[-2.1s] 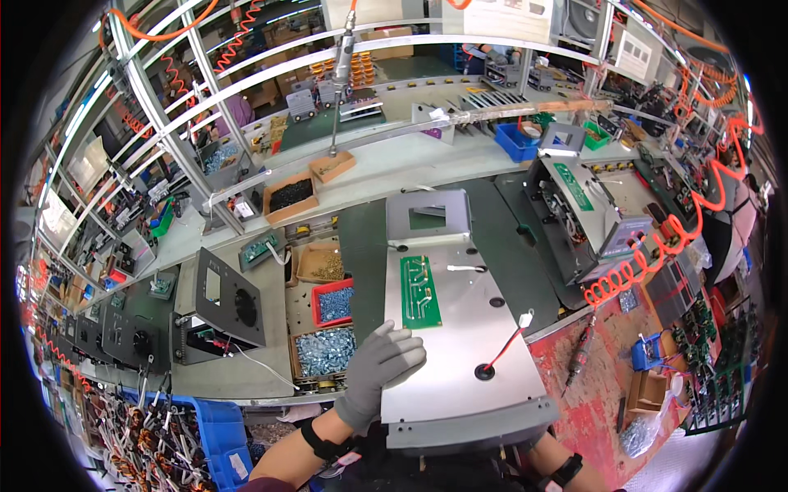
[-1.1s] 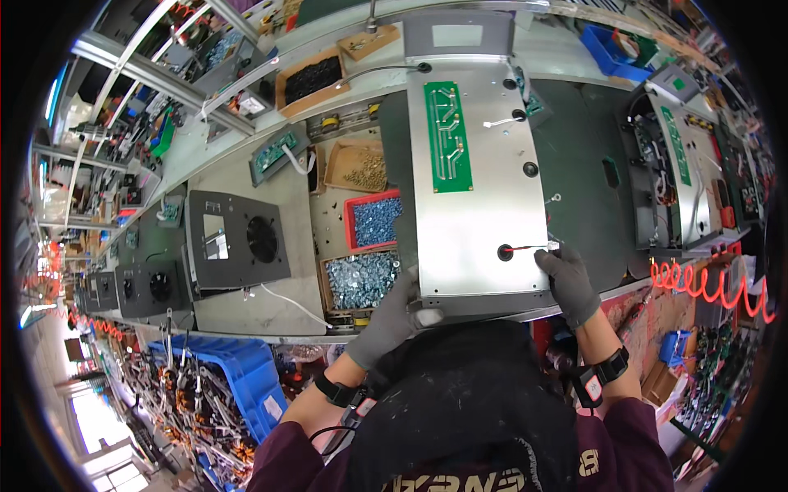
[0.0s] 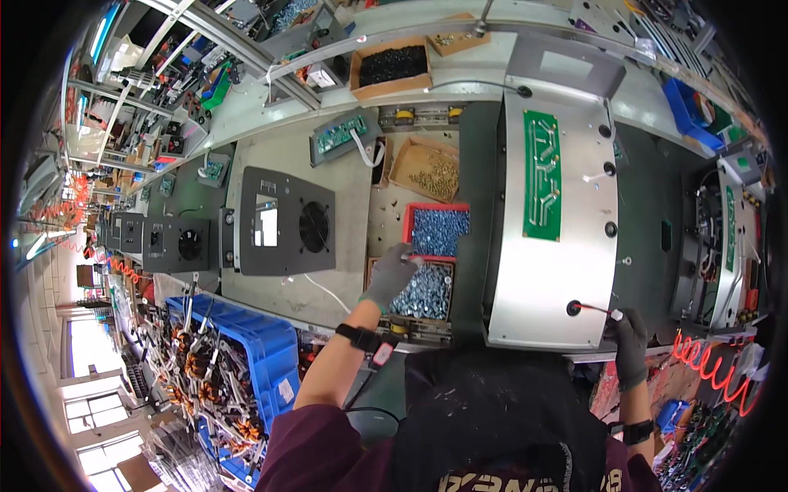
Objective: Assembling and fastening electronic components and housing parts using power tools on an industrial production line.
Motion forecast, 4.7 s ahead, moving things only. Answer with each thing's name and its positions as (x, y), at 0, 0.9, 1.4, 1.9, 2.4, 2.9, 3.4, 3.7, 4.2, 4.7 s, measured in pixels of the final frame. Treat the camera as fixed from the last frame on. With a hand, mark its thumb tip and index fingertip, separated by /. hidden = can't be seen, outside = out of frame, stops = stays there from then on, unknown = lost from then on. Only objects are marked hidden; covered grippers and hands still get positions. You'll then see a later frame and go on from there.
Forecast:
silver-topped welder chassis with green circuit board: (557, 215) (566, 202) stops
red pneumatic screwdriver: (638, 384) (638, 384) (638, 384) (643, 377) (705, 410) hidden hidden hidden (675, 473) (667, 401)
left hand: (423, 264)/(410, 245) (393, 184)/(391, 171) (375, 180)/(381, 183) (358, 175)/(362, 168) (367, 161)/(375, 159) (512, 251)/(519, 249) (574, 261)/(571, 297) (586, 283)/(574, 316) (594, 319)/(584, 347) (498, 334)/(489, 332)
right hand: (622, 316)/(614, 314) (610, 396)/(607, 394) (606, 393)/(616, 401) (624, 380)/(631, 390) (681, 400)/(690, 402) unknown

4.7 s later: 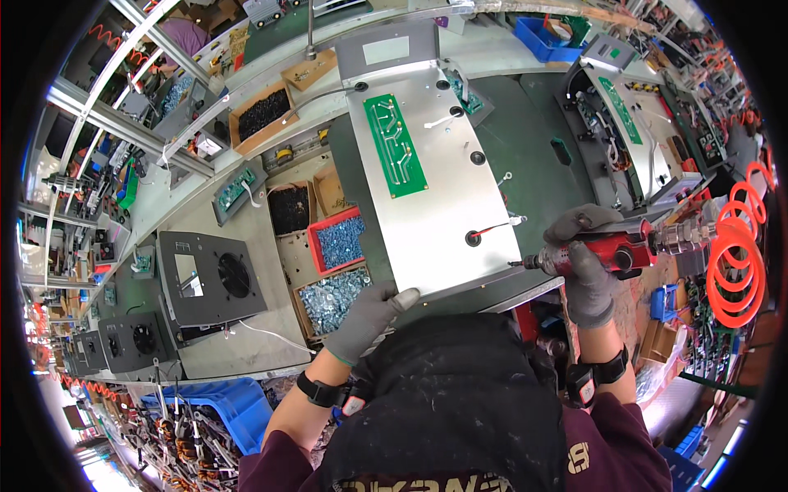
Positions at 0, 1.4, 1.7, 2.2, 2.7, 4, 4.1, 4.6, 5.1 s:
red pneumatic screwdriver: (603, 253) (508, 297) (429, 316) (430, 332) (431, 312) (572, 305) (595, 307) (588, 299) (592, 291)
left hand: (414, 296)/(411, 302) (391, 268)/(412, 289) (386, 266)/(413, 295) (378, 269)/(395, 303) (429, 298)/(413, 298) (334, 251)/(339, 246) (311, 259)/(308, 258) (310, 250)/(306, 247) (317, 265)/(314, 261)
right hand: (573, 249)/(584, 219) (504, 291)/(508, 228) (435, 319)/(464, 250) (423, 337)/(432, 289) (418, 302)/(414, 285) (564, 306)/(575, 283) (584, 314)/(595, 290) (577, 317)/(589, 292) (582, 307)/(596, 277)

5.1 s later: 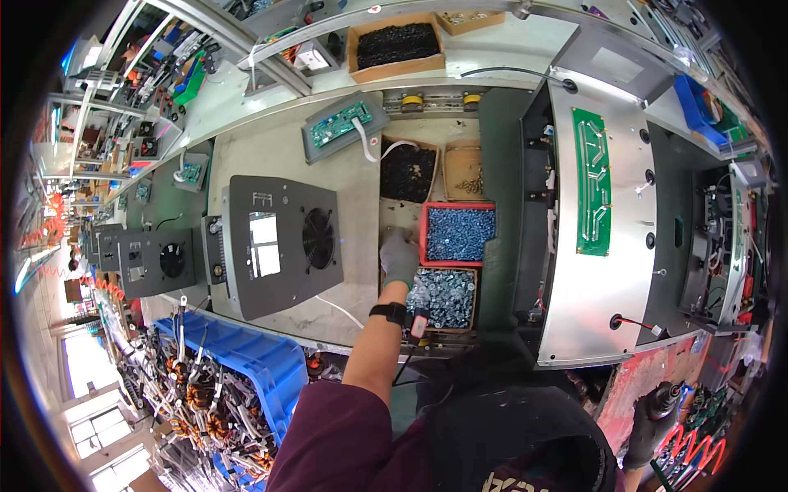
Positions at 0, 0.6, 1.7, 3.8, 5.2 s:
red pneumatic screwdriver: (661, 400) (656, 405) hidden (662, 315) (565, 430)
gray control panel with circuit board and orange knobs: (642, 145) (642, 145) (642, 145) (546, 274) (578, 276)
left hand: (410, 240)/(407, 233) (394, 236)/(390, 233) (420, 298)/(423, 283) (531, 324)/(523, 294) (568, 352)/(564, 364)
right hand: (645, 401)/(665, 382) (637, 407)/(658, 389) (638, 225)/(645, 202) (656, 313)/(669, 299) (548, 448)/(563, 415)

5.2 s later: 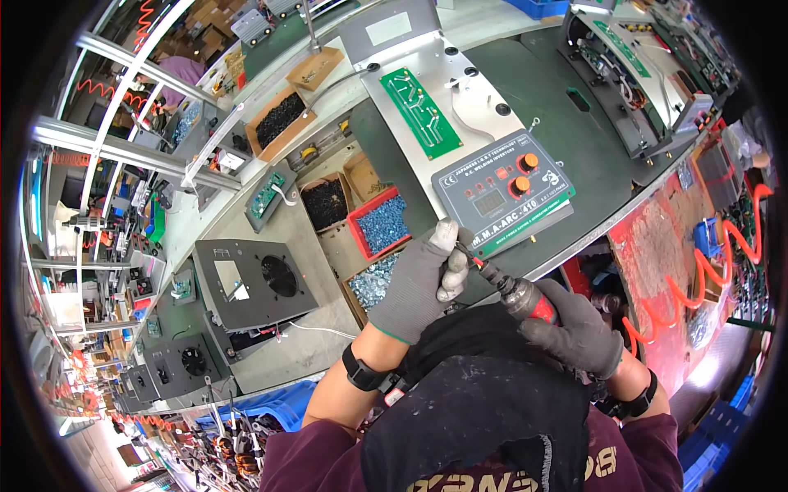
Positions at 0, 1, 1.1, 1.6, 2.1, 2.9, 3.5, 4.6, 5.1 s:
red pneumatic screwdriver: (536, 305) (547, 276) (546, 276) (546, 282) (545, 283) (598, 197) (620, 308) (587, 283) (592, 285)
gray control panel with circuit board and orange knobs: (502, 194) (500, 192) (500, 192) (500, 189) (499, 189) (500, 202) (485, 193) (494, 201) (503, 205)
left hand: (445, 220)/(468, 239) (448, 196)/(469, 203) (447, 197)/(471, 204) (451, 198)/(472, 200) (459, 199)/(478, 197) (476, 248)/(462, 232) (456, 246)/(448, 227) (464, 247)/(451, 232) (455, 257)/(451, 241)
right hand: (524, 331)/(528, 295) (541, 300)/(535, 266) (539, 298)/(535, 269) (535, 306)/(533, 273) (533, 300)/(533, 271) (607, 163)/(584, 184) (636, 291)/(613, 280) (568, 300)/(579, 273) (569, 308)/(594, 275)

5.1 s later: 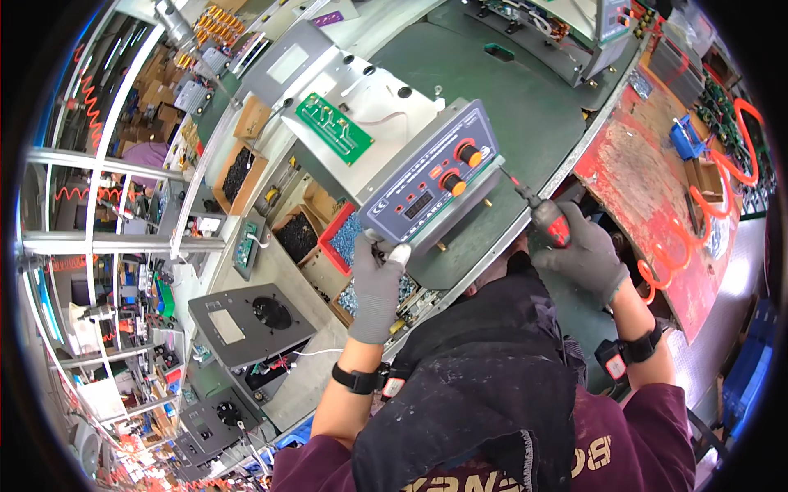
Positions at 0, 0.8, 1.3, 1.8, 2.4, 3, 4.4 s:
silver-topped welder chassis with green circuit board: (363, 129) (363, 129) (363, 129) (363, 129) (363, 129) (496, 17) outside
red pneumatic screwdriver: (557, 229) (482, 331) (477, 303) (470, 298) (642, 204) hidden hidden
gray control panel with circuit board and orange knobs: (431, 182) (442, 176) (442, 176) (442, 176) (442, 176) (565, 16) hidden
dark green pallet board: (474, 86) (474, 86) (474, 86) (474, 86) (474, 86) (518, 108) (488, 36)
beige pallet board: (259, 301) (259, 301) (259, 301) (259, 301) (259, 301) (259, 301) (281, 254)
open gray chassis with fan: (249, 330) (249, 330) (249, 330) (249, 330) (249, 330) (249, 330) (296, 263)
gray panel with circuit board and ribbon cable: (249, 245) (249, 245) (249, 245) (249, 245) (249, 245) (249, 245) (308, 155)
left hand: (399, 247)/(393, 233) (396, 278)/(413, 286) (391, 247)/(402, 239) (395, 242)/(410, 241) (416, 265)/(412, 264) (518, 171)/(514, 158) (436, 282)/(409, 274)
right hand: (537, 261)/(557, 217) (469, 367)/(479, 303) (455, 332)/(471, 299) (452, 323)/(474, 290) (634, 208)/(647, 207) (616, 154)/(613, 142) (450, 115)/(446, 115)

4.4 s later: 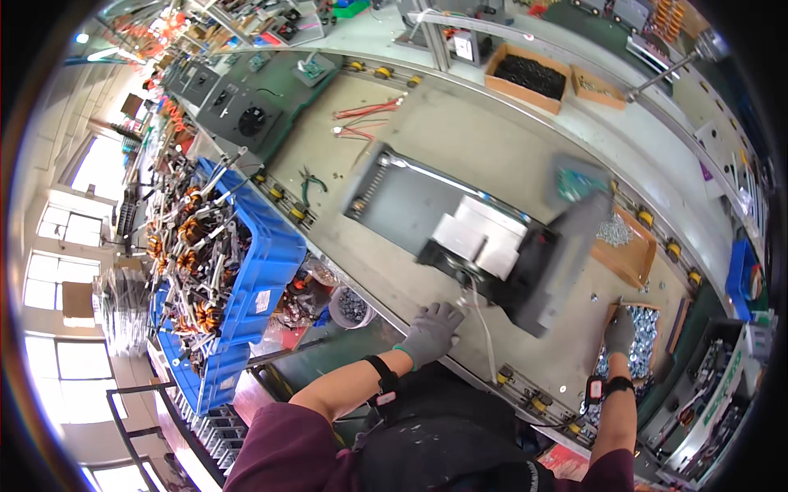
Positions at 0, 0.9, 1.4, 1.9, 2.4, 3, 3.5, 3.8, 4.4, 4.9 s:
beige pallet board: (474, 209) (476, 194) (434, 184) (439, 182) (486, 217) (476, 219) (457, 212) (436, 204) (413, 184) (459, 158)
open gray chassis with fan: (468, 240) (455, 224) (396, 214) (404, 199) (488, 251) (456, 236) (442, 226) (419, 215) (380, 203) (411, 186)
gray panel with circuit board and ribbon cable: (579, 184) (595, 181) (592, 176) (593, 159) (516, 148) (502, 143) (485, 134) (462, 124) (422, 111) (444, 110)
shallow ESN cardboard tray: (529, 194) (529, 194) (529, 194) (529, 194) (529, 194) (587, 298) (601, 262) (608, 268) (578, 214) (579, 209)
left hand: (458, 341)/(464, 310) (405, 307)/(410, 279) (359, 275)/(361, 252) (370, 279)/(377, 253) (427, 319)/(435, 288) (410, 315)/(417, 276) (400, 299)/(404, 264) (376, 278)/(374, 264) (371, 275)/(374, 267) (546, 252)/(538, 234)
right hand: (616, 317)/(617, 311) (599, 214)/(599, 225) (577, 215)/(581, 218) (609, 147)/(607, 145) (608, 219)/(615, 212) (606, 312)/(615, 309) (624, 275)/(634, 265) (627, 286)/(634, 283) (606, 208)/(611, 206) (565, 310)/(580, 292)

